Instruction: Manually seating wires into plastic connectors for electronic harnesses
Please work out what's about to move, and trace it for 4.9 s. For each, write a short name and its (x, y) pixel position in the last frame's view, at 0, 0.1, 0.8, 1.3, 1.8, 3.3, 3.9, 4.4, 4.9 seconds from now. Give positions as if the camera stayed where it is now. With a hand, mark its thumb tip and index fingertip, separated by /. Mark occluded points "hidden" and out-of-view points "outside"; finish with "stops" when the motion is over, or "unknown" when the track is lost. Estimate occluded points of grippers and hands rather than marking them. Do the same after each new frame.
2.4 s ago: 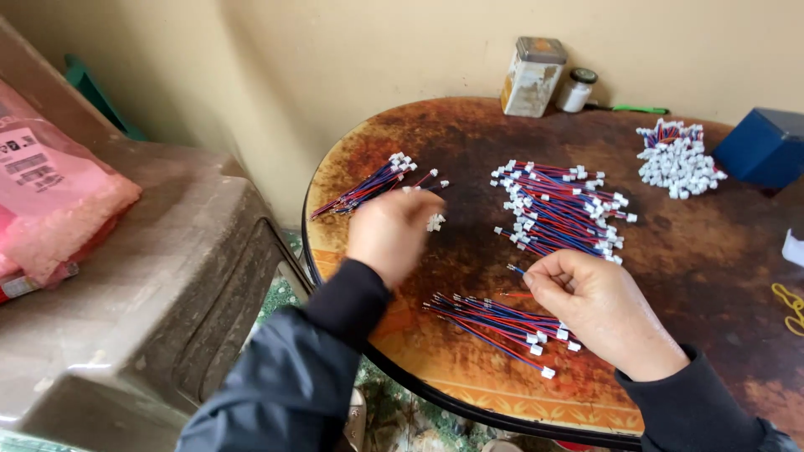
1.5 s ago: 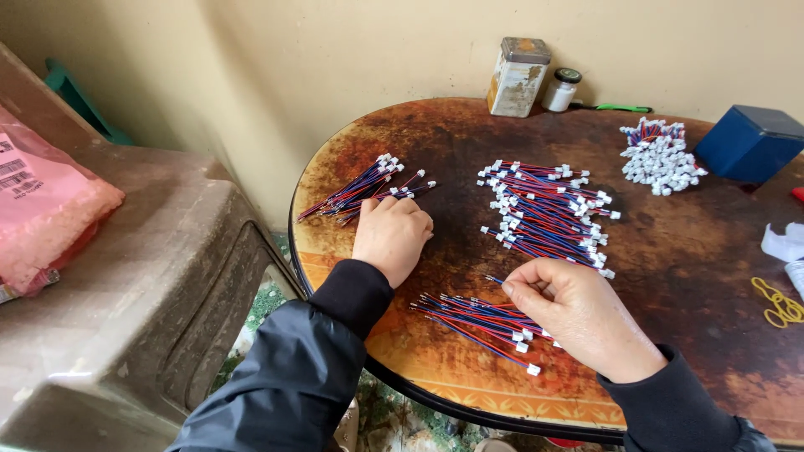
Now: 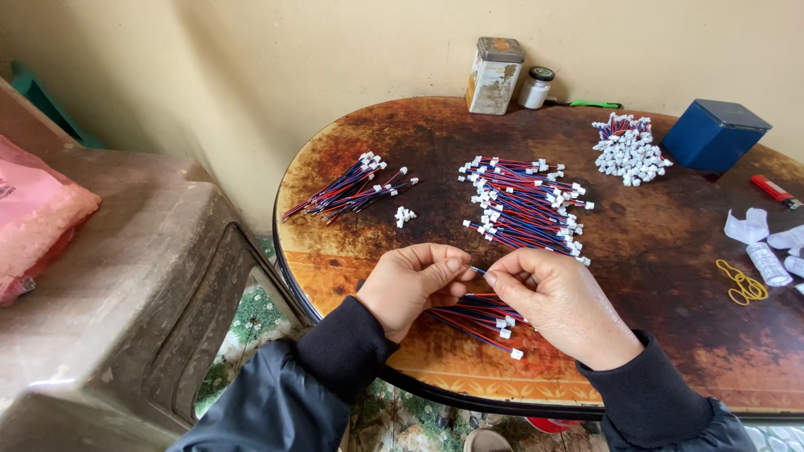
right hand: (494, 280)/(489, 283) (492, 281)/(488, 283) (493, 276)/(488, 281) (492, 275)/(491, 282) (489, 277)/(488, 285) (488, 282)/(490, 289) (490, 265)/(478, 270) (485, 274)/(492, 279) (485, 273)/(490, 278)

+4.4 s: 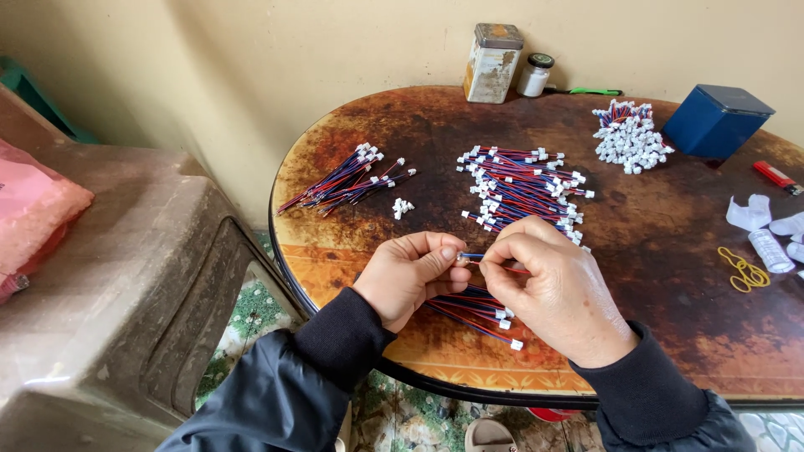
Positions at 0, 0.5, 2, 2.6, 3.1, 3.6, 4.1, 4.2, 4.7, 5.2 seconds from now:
red and blue wire pair with white plug: (476, 257) (477, 259) (487, 259) (474, 245) (523, 228) hidden hidden hidden hidden hidden
red and blue wire pair with white plug: hidden hidden hidden hidden hidden (504, 294) (503, 294) (492, 296) (482, 283) (498, 274)
left hand: (455, 248)/(463, 251) (458, 250)/(464, 251) (456, 248)/(462, 246) (467, 251)/(469, 238) (472, 277)/(470, 264) (468, 299)/(463, 294) (466, 294)/(460, 294) (466, 295)/(460, 294) (461, 251)/(460, 246) (491, 274)/(489, 268)
right hand: (484, 264)/(490, 270) (483, 264)/(488, 269) (479, 264)/(478, 253) (477, 258)/(475, 261) (532, 228)/(524, 216) (530, 302)/(522, 295) (525, 297)/(520, 296) (511, 304)/(506, 302) (507, 290)/(501, 279) (503, 285)/(498, 274)

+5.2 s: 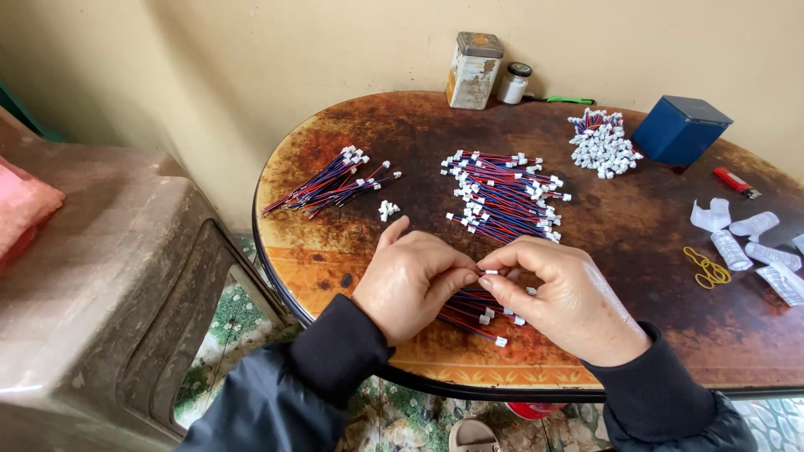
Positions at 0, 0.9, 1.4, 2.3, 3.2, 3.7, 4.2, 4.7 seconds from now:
red and blue wire pair with white plug: (481, 272) (456, 262) (457, 255) (455, 258) (456, 260) (455, 258) (458, 259) (464, 258)
left hand: (475, 272)/(473, 267) (442, 263)/(441, 271) (437, 249)/(440, 250) (440, 250)/(441, 254) (446, 250)/(449, 259) (442, 245)/(448, 257) (429, 231)/(431, 239) (374, 214)/(394, 196)
right hand: (486, 283)/(481, 273) (469, 263)/(466, 257) (473, 257)/(465, 264) (469, 261)/(462, 264) (468, 264)/(466, 273) (468, 261)/(465, 273) (470, 262)/(465, 271) (475, 263)/(479, 280)

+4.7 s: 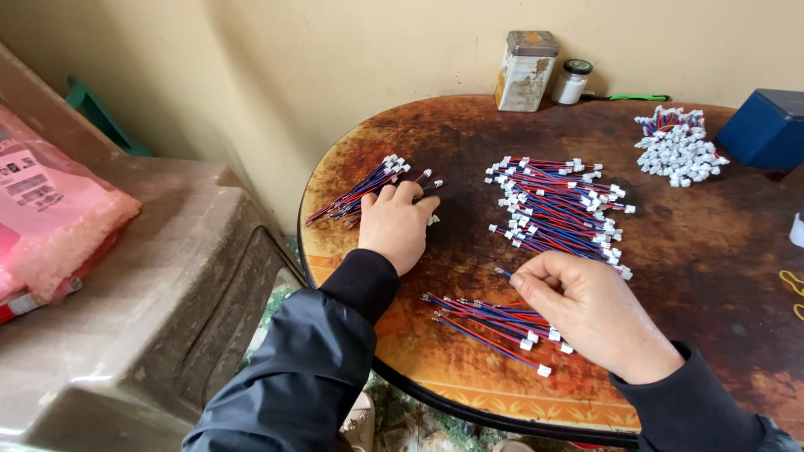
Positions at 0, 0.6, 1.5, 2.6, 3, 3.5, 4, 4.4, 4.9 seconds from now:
left hand: (414, 223)/(435, 205) (441, 235)/(444, 239) (486, 264)/(495, 266) (488, 273)/(491, 278) (491, 267)/(494, 276) (491, 264)/(496, 273) (493, 263)/(496, 272) (485, 256)/(493, 263) (484, 260)/(486, 254)
right hand: (518, 280)/(522, 299) (515, 286)/(520, 306) (525, 294)/(519, 300) (513, 297)/(516, 310) (513, 292)/(512, 302) (511, 289)/(509, 297) (512, 285)/(503, 289) (502, 293)/(502, 297) (512, 283)/(517, 296)

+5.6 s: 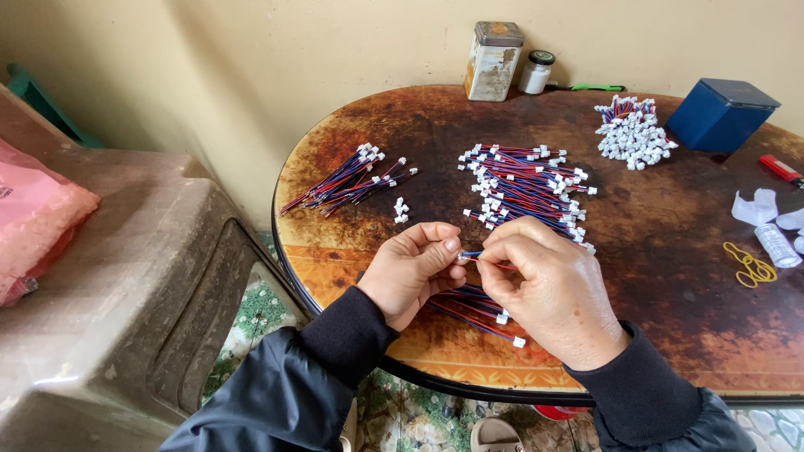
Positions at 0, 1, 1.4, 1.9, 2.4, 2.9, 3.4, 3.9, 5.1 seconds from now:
red and blue wire pair with white plug: (476, 256) (470, 252) (508, 213) hidden hidden hidden hidden hidden hidden
red and blue wire pair with white plug: hidden hidden (501, 289) (510, 292) (503, 274) (526, 243) (492, 254) (493, 241) (475, 249)
left hand: (457, 241)/(457, 237) (461, 238)/(457, 233) (472, 267)/(467, 254) (481, 306)/(476, 294) (473, 308)/(469, 302) (492, 278)/(478, 221) (503, 275)/(494, 229) (450, 246)/(449, 255) (458, 243)/(460, 247)
right hand: (481, 256)/(485, 267) (475, 250)/(477, 263) (509, 211)/(510, 200) (544, 297)/(542, 289) (551, 291)/(547, 280) (561, 247)/(560, 235) (518, 263)/(518, 247) (538, 255)/(538, 238) (489, 254)/(480, 259)

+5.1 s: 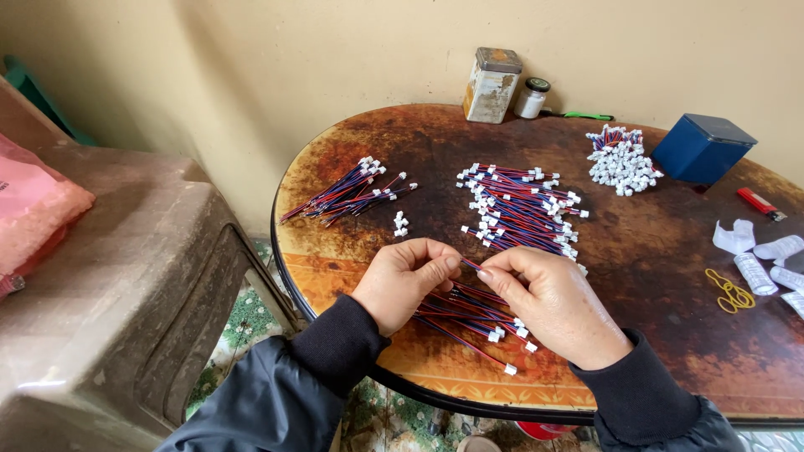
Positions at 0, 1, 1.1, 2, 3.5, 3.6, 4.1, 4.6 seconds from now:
red and blue wire pair with white plug: (474, 265) (472, 262) (473, 259) (476, 262) (479, 273) (475, 274) (477, 281) (476, 285)
small white plastic connector: hidden hidden hidden hidden hidden hidden (455, 270) (466, 281)
left hand: (457, 258)/(458, 262) (461, 257)/(462, 260) (461, 257)/(462, 261) (458, 252)/(459, 257) (409, 246)/(407, 235) (413, 244)/(409, 242) (453, 272)/(455, 266) (465, 280)/(463, 279)
right hand: (488, 270)/(479, 275) (491, 267)/(483, 275) (492, 267)/(484, 274) (488, 262)/(480, 252) (490, 283)/(492, 297) (486, 282)/(487, 296) stops

